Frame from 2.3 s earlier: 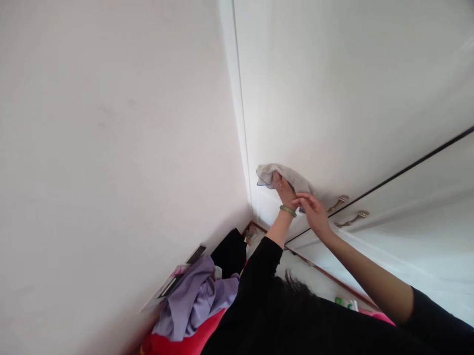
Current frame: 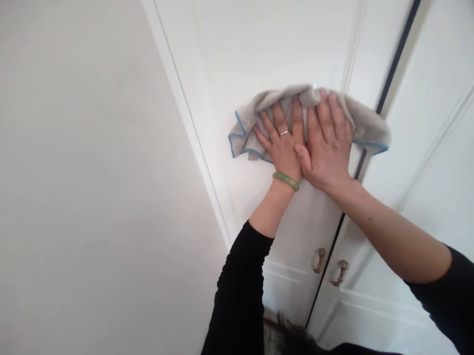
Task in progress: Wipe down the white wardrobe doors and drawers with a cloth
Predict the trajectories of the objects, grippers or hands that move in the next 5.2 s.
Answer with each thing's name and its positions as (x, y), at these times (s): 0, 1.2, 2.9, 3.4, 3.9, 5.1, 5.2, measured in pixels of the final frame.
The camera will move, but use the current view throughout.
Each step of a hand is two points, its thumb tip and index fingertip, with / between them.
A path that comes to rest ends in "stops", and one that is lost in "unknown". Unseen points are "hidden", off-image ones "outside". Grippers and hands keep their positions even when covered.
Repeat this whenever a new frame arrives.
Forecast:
gray cloth with blue trim: (310, 113) (216, 88) (230, 134) (227, 184) (240, 222) (228, 58) (236, 77)
left hand: (300, 126)/(298, 104) (235, 94)/(225, 76) (256, 136)/(240, 138) unknown
right hand: (294, 147)/(306, 107) (225, 108)/(227, 79) unknown

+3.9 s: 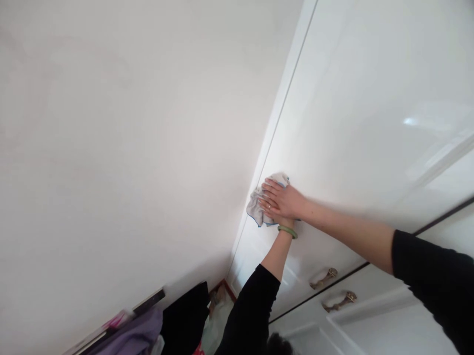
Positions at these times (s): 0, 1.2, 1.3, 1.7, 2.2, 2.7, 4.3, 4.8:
gray cloth with blue trim: (268, 199) (364, 39) (359, 61) (333, 121) (402, 115) outside (278, 128) (257, 194)
right hand: (268, 206)/(264, 194) (329, 81)/(359, 31) (327, 96)/(351, 53) (341, 119)/(331, 103) (360, 142)/(379, 94) (399, 131)/(464, 65) (274, 133)/(269, 125) (259, 187)/(247, 200)

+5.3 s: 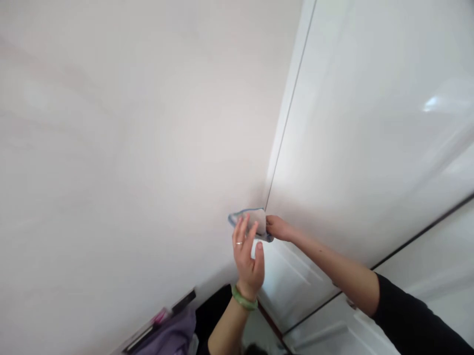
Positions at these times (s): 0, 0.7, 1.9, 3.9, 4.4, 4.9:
gray cloth with blue trim: (293, 165) (318, 125) (362, 2) outside outside (422, 144)
left hand: (261, 241)/(258, 219) (326, 132)/(318, 111) (367, 27)/outside unknown

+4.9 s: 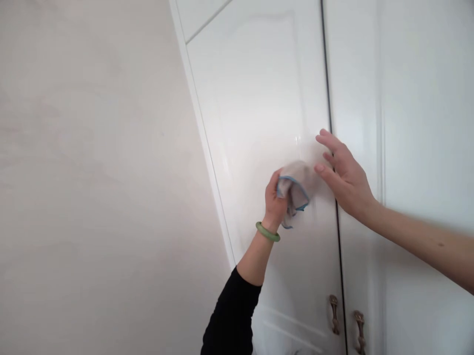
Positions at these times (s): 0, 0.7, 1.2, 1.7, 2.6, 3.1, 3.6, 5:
gray cloth with blue trim: (295, 189) (295, 168) (241, 77) (269, 62) (293, 181) (238, 167) (287, 168) hidden
left hand: (286, 175)/(293, 170) (298, 196)/(283, 171) (264, 122)/(246, 106) (278, 135)/(262, 116) (324, 214)/(312, 183) (261, 167)/(245, 155) (283, 192)/(266, 169) (279, 207)/(261, 186)
right hand: (313, 169)/(315, 138) (291, 200)/(278, 185) (237, 107)/(234, 91) (265, 73)/(269, 48) (294, 205)/(284, 194) (248, 182)/(237, 179) (277, 197)/(268, 179) unknown

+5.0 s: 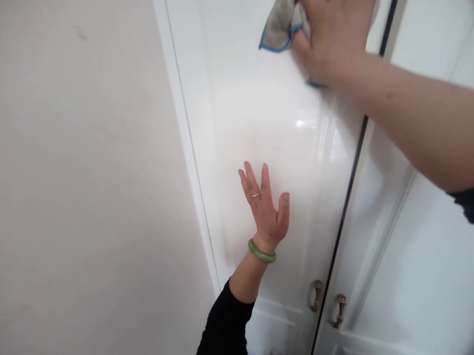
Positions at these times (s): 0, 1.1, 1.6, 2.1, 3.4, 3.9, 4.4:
gray cloth with blue trim: hidden (298, 287) (284, 275) hidden (237, 290) (265, 301) (295, 312)
left hand: (285, 193)/(264, 163) (238, 287)/(230, 258) (255, 302)/(247, 266) (262, 328)/(258, 306) (244, 315)/(236, 300) unknown

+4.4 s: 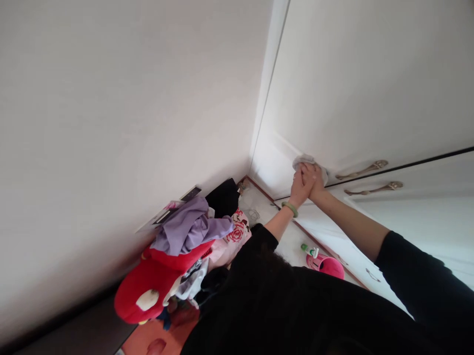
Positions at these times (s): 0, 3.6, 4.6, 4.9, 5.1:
gray cloth with blue trim: (310, 167) hidden (275, 141) (310, 170) (323, 178)
right hand: (300, 177)/(293, 172) (302, 166)/(296, 155) (312, 175)/(304, 170) (328, 195)/(320, 190) (335, 210)/(326, 206)

